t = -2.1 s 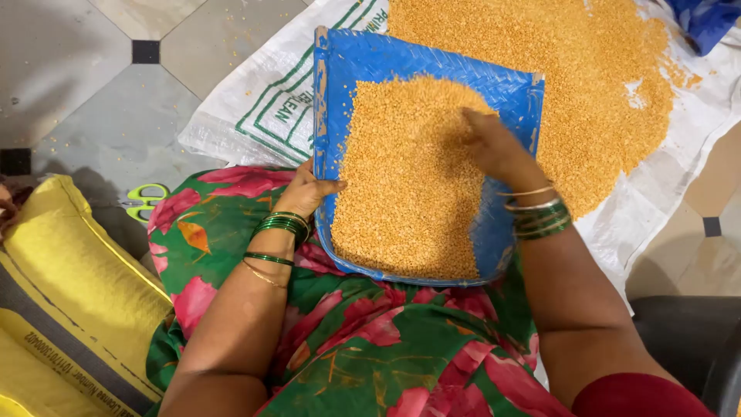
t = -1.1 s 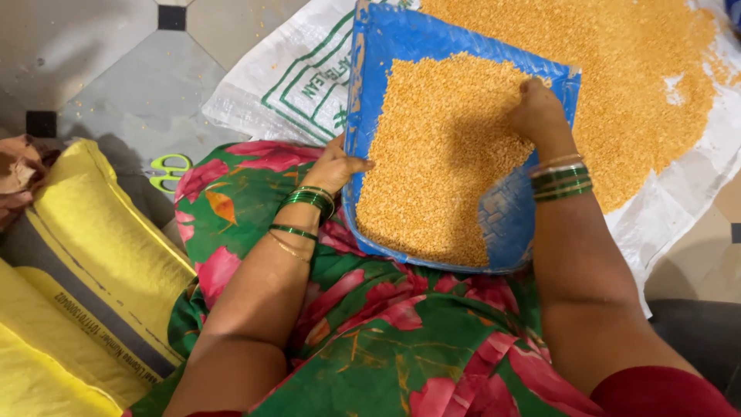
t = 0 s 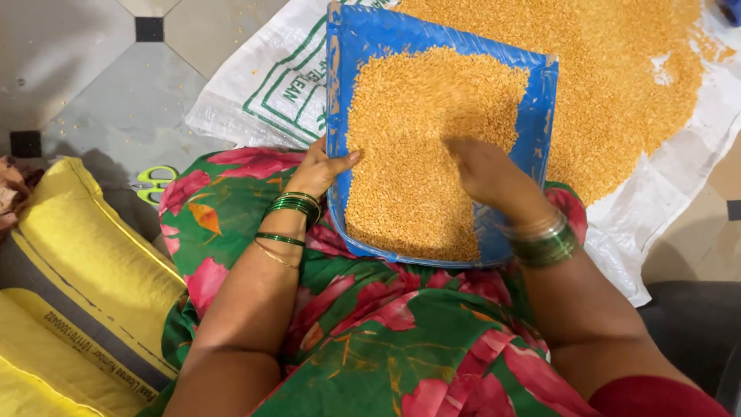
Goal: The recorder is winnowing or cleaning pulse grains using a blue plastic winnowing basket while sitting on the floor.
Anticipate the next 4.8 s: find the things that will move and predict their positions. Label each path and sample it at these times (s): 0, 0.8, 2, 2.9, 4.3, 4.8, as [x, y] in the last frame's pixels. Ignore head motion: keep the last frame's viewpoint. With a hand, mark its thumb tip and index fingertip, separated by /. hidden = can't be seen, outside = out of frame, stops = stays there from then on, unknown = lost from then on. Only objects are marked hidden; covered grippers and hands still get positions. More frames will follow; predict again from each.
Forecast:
blue plastic winnowing basket: [434, 141] [442, 139] outside [549, 15] [412, 48] [405, 56]
left hand: [358, 155]/[357, 133] [363, 158]/[364, 134] [411, 49]/[416, 60] [474, 80]/[446, 23] [336, 78]/[322, 31] [338, 89]/[314, 40]
right hand: [463, 161]/[447, 139] [552, 171]/[570, 153] outside [504, 149]/[500, 136] [578, 116]/[585, 127] outside

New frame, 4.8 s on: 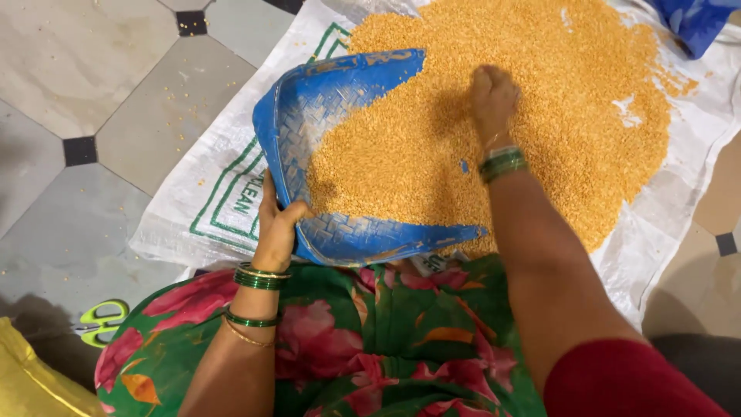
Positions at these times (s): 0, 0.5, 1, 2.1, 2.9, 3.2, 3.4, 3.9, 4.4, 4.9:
blue plastic winnowing basket: [365, 160] [368, 151] [374, 165] [442, 205] [352, 95] [319, 173] [316, 153] [314, 171] [309, 161] [316, 104]
left hand: [305, 209]/[275, 163] [311, 210]/[281, 158] [310, 212]/[290, 166] [286, 221]/[328, 211] [160, 233]/[181, 201] [201, 202]/[233, 206] [193, 204]/[197, 191] [200, 199]/[231, 203] [208, 203]/[232, 197] [162, 243]/[196, 239]
right hand: [478, 69]/[477, 69] [424, 101]/[421, 101] [447, 139]/[449, 125] [516, 283]/[512, 265] [542, 163]/[495, 163] [417, 154]/[425, 177] [448, 150]/[449, 173] [420, 160]/[417, 178] [425, 165]/[423, 189] [461, 185]/[453, 215]

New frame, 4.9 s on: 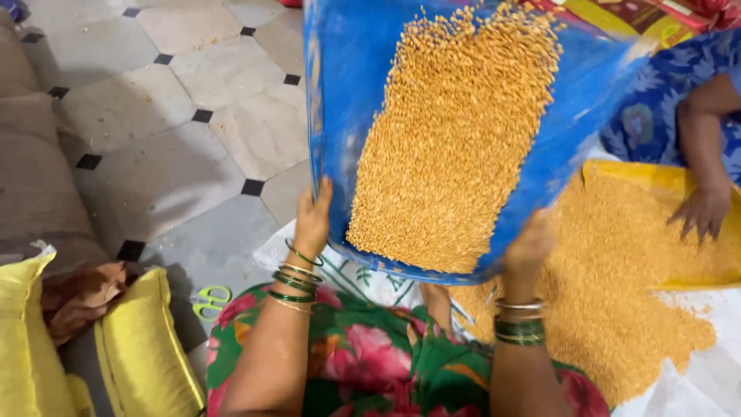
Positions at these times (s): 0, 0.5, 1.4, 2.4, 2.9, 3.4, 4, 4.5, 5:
blue plastic winnowing basket: [452, 130] [460, 144] [426, 206] [482, 142] [471, 156] [439, 204] [429, 205] [434, 188] [431, 225]
left hand: [328, 180]/[337, 193] [339, 156]/[335, 157] [343, 197]/[353, 207] [354, 173]/[361, 174] [358, 185]/[360, 192] [363, 200]/[363, 206] [359, 198]/[363, 207] [346, 203]/[355, 203] [340, 232]/[350, 228]
right hand: [527, 211]/[514, 236] [581, 201]/[556, 233] [507, 220]/[498, 243] [580, 220]/[547, 233] [564, 220]/[555, 231] [524, 225]/[516, 251] [514, 227]/[506, 252] [521, 226]/[512, 253] [542, 251]/[534, 283]

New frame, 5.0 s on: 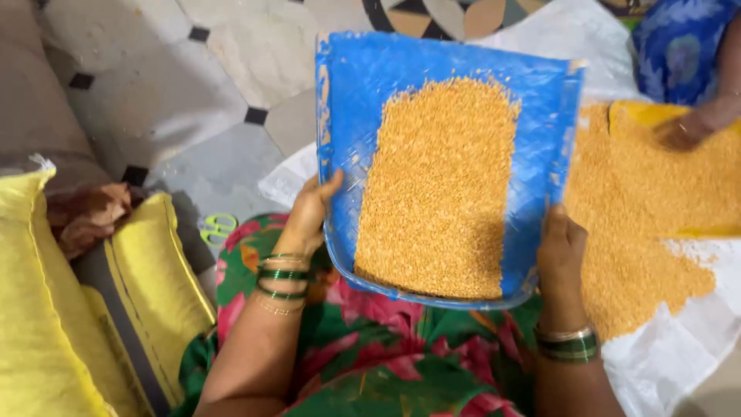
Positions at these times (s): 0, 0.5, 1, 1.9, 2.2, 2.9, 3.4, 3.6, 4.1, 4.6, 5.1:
blue plastic winnowing basket: [442, 171] [453, 189] [450, 192] [413, 192] [414, 187] [417, 188] [404, 185] [404, 183] [408, 184] [401, 181] [412, 176]
left hand: [344, 176]/[355, 172] [370, 182]/[373, 169] [371, 172]/[378, 163] [337, 138]/[343, 139] [334, 138]/[339, 142] [337, 135]/[338, 130] [326, 127]/[327, 125] [330, 132]/[330, 127] stops
right hand: [559, 205]/[546, 238] [540, 235]/[540, 254] [543, 228]/[547, 217] [514, 234]/[527, 212] [508, 233]/[515, 220] [402, 247]/[361, 212] [457, 250]/[438, 240] [437, 296]/[411, 289] [414, 224]/[384, 199] [379, 188]/[355, 147] [412, 288]/[376, 278]

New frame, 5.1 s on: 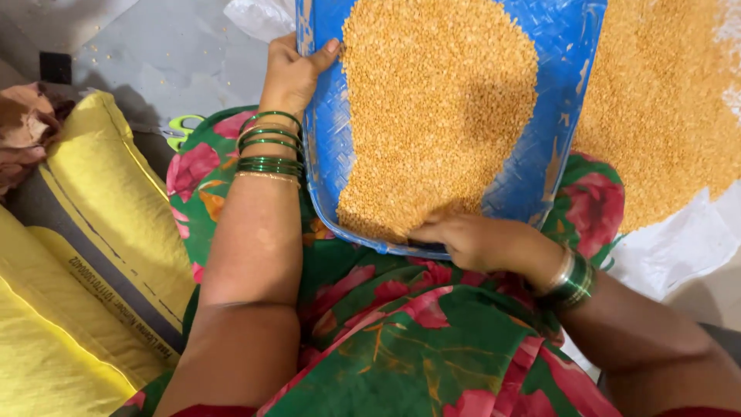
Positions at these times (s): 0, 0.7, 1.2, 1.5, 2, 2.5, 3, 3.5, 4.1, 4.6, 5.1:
blue plastic winnowing basket: [446, 104] [446, 103] [441, 109] [444, 116] [434, 115] [456, 110] outside [430, 28] [433, 5] [433, 30] outside
left hand: [338, 44]/[339, 41] [343, 43]/[343, 40] [341, 53]/[339, 50] [342, 55]/[341, 53] [340, 57]/[337, 49] [312, 117]/[320, 99] outside [320, 9]/[318, 42] outside/[318, 25] [318, 39]/[329, 51] [306, 8]/[314, 5]
right hand: [452, 246]/[409, 235] [473, 224]/[449, 223] [553, 91]/[529, 73] [445, 81]/[421, 47] [558, 107]/[556, 75] [583, 119]/[572, 112] [681, 24]/[633, 62] [516, 67]/[514, 68] [528, 43]/[525, 65] [520, 74]/[518, 92] [568, 57]/[558, 68]

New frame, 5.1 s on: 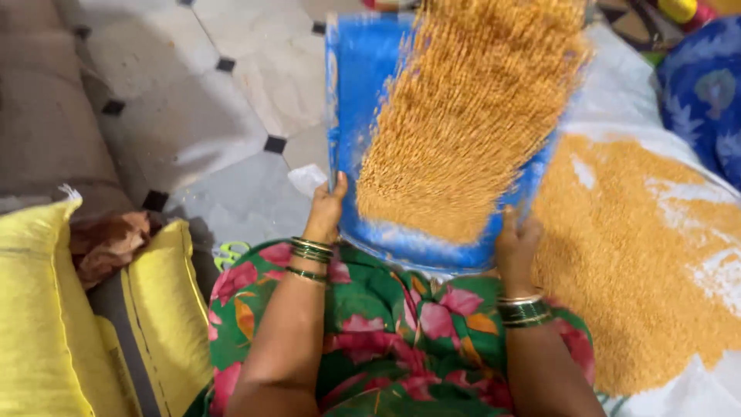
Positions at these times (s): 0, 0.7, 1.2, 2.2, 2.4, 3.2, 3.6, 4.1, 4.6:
blue plastic winnowing basket: [446, 145] [436, 188] [483, 142] [561, 218] outside outside [525, 153] [424, 155] [429, 160]
left hand: [342, 170]/[347, 168] [353, 183]/[358, 190] [357, 179]/[363, 180] [423, 140]/[456, 136] [488, 163]/[490, 163] [532, 201]/[516, 199] [462, 168]/[454, 126] [368, 160]/[363, 115] [369, 171]/[369, 125]
right hand: [520, 207]/[516, 214] [506, 225]/[506, 243] [547, 228]/[548, 229] [608, 332]/[609, 317] outside outside [518, 281]/[519, 269] [665, 301]/[660, 305] [541, 205]/[543, 195]

